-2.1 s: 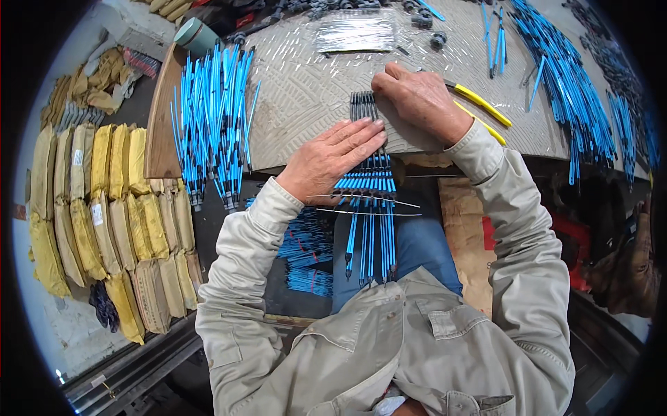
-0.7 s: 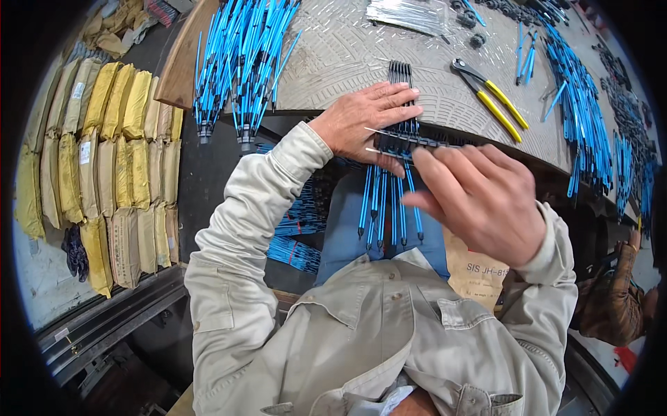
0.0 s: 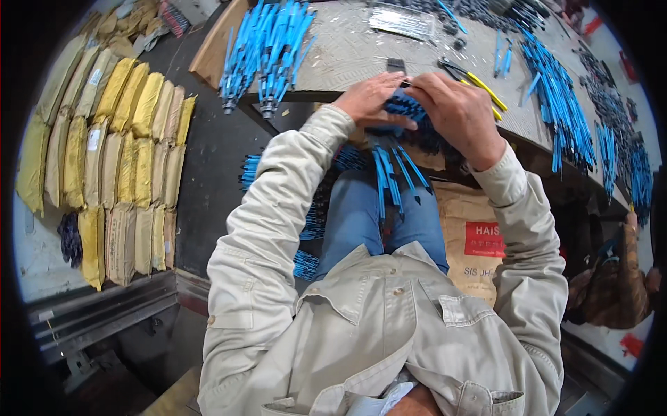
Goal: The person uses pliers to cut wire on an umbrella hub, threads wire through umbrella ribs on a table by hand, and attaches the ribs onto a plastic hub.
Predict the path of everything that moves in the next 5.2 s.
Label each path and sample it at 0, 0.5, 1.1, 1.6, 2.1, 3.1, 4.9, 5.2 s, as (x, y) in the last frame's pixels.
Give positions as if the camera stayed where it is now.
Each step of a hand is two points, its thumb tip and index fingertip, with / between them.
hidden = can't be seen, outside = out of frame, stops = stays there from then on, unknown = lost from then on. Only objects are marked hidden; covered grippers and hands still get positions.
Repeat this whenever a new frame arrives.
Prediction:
bundle of blue umbrella ribs threaded with wire: (401, 130) (404, 121) (455, 179) (443, 197) (446, 206) (456, 211) (450, 223) (449, 223)
grey plastic umbrella hub: (459, 45) (459, 45) (459, 45) (459, 45) (451, 73) (424, 156) (434, 166) (436, 166)
left hand: (411, 130)/(407, 86) (415, 118)/(419, 83) (448, 200)/(462, 168) (419, 148)/(420, 151) (456, 56)/(454, 47) (418, 145)/(423, 138) (424, 158)/(432, 152) (426, 161)/(435, 154)
right hand: (414, 97)/(420, 87) (405, 116)/(414, 74) (465, 156)/(457, 131) (439, 186)/(427, 183) (440, 188)/(428, 189) (450, 201)/(440, 191) (447, 209)/(436, 194) (445, 209)/(435, 194)

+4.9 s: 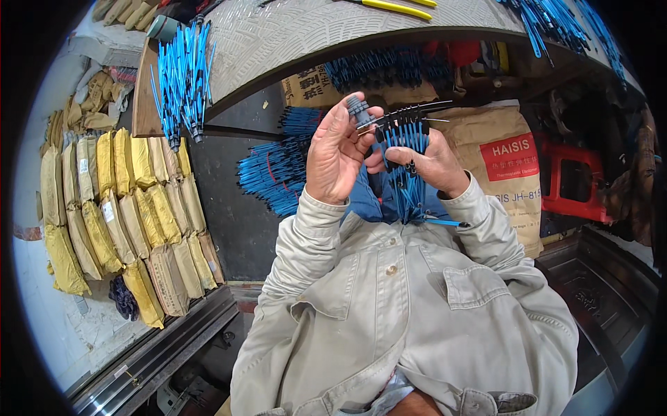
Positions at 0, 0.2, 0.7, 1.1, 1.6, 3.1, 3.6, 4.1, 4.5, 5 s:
bundle of blue umbrella ribs threaded with wire: (404, 166) (403, 167) (403, 165) (405, 164) (404, 164) (405, 172) (401, 174) (397, 180) (401, 183) (403, 189)
grey plastic umbrella hub: (359, 110) (358, 110) (364, 112) (366, 109) (368, 112) (367, 119) (364, 120) (363, 124) (356, 138) (367, 148)
left hand: (337, 110)/(355, 96) (337, 112)/(356, 97) (344, 118)/(354, 95) (370, 129)/(357, 97) (373, 135)/(361, 101) (379, 136)/(360, 108) (364, 128)/(358, 105) (365, 142)/(357, 114) (349, 149)/(355, 118) (357, 163)/(362, 132)
right hand: (390, 153)/(377, 140) (388, 154)/(375, 140) (387, 151)/(376, 139) (388, 147)/(379, 134) (387, 151)/(381, 137) (387, 160)/(381, 144) (382, 157)/(378, 139) (384, 152)/(383, 131) (383, 156)/(380, 134) (396, 171)/(386, 140)

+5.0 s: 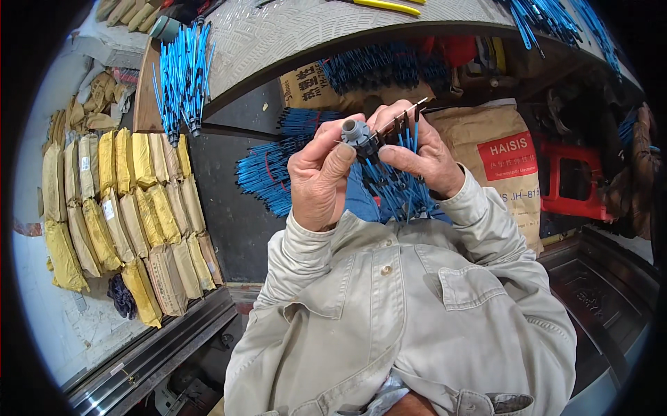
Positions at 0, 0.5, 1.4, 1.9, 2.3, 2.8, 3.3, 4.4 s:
bundle of blue umbrella ribs threaded with wire: (394, 175) (391, 181) (399, 195) (402, 205) (389, 181) (371, 160) (374, 155) (376, 164)
grey plastic umbrella hub: (356, 134) (345, 148) (361, 176) (369, 199) (377, 127) (341, 111) (338, 107) (344, 122)
left hand: (348, 150)/(353, 121) (334, 161)/(349, 129) (349, 192)/(362, 156) (349, 208)/(375, 173) (379, 149)/(374, 112) (344, 122)/(341, 103) (339, 115)/(343, 97) (360, 133)/(349, 108)
right hand: (385, 157)/(376, 128) (378, 160)/(375, 149) (390, 199)/(379, 170) (387, 217)/(385, 194) (375, 161)/(394, 145) (365, 142)/(373, 126) (364, 134)/(367, 126) (365, 152)/(367, 120)

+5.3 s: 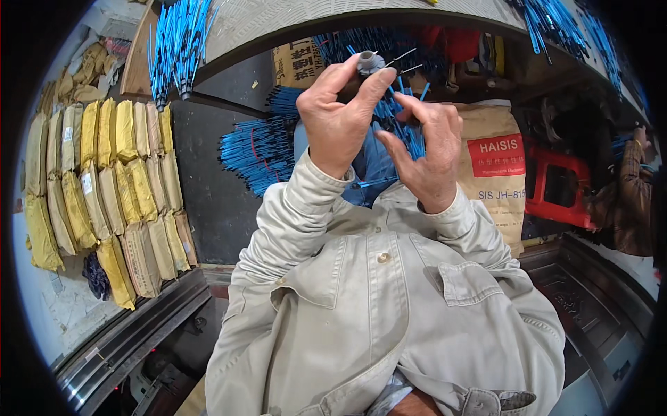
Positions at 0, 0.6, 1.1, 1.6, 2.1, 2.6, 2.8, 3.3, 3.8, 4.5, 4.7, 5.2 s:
bundle of blue umbrella ribs threaded with wire: (391, 120) (386, 125) (380, 133) (380, 128) (384, 119) (387, 117) (388, 117) (388, 117) (381, 120) (382, 134) (380, 131) (376, 125)
grey plastic umbrella hub: (370, 63) (354, 62) (344, 78) (349, 88) (351, 82) (354, 80) (356, 80) (356, 81) (350, 80) (339, 89) (337, 85) (353, 78)
left hand: (389, 77)/(375, 62) (370, 78)/(362, 60) (360, 92)/(351, 74) (361, 100)/(351, 78) (367, 96)/(355, 74) (371, 91)/(360, 71) (373, 92)/(361, 73) (374, 94)/(362, 74) (367, 93)/(357, 71) (347, 96)/(341, 74) (344, 92)/(342, 73) (369, 94)/(368, 70)
right hand: (384, 136)/(399, 100) (440, 218)/(392, 178) (394, 117)/(399, 107) (395, 102)/(402, 87) (401, 94)/(408, 79) (404, 93)/(414, 76) (406, 95)/(413, 79) (406, 95)/(412, 80) (384, 119)/(391, 92) (380, 109)/(373, 84) (376, 116)/(367, 85) (387, 121)/(389, 87)

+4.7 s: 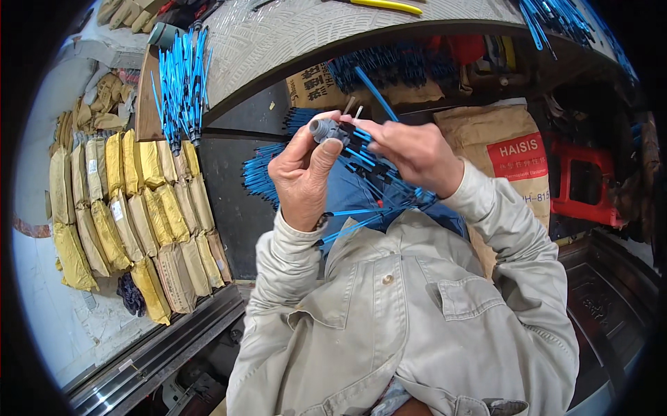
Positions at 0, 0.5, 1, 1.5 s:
grey plastic umbrella hub: (326, 131) (338, 124) (351, 133) (334, 161)
left hand: (333, 139)/(331, 116) (353, 143)/(355, 110) (368, 152)/(365, 117) (349, 174)/(350, 137)
right hand: (372, 153)/(358, 124) (385, 155)/(378, 125) (396, 165)/(386, 140) (381, 175)/(380, 161)

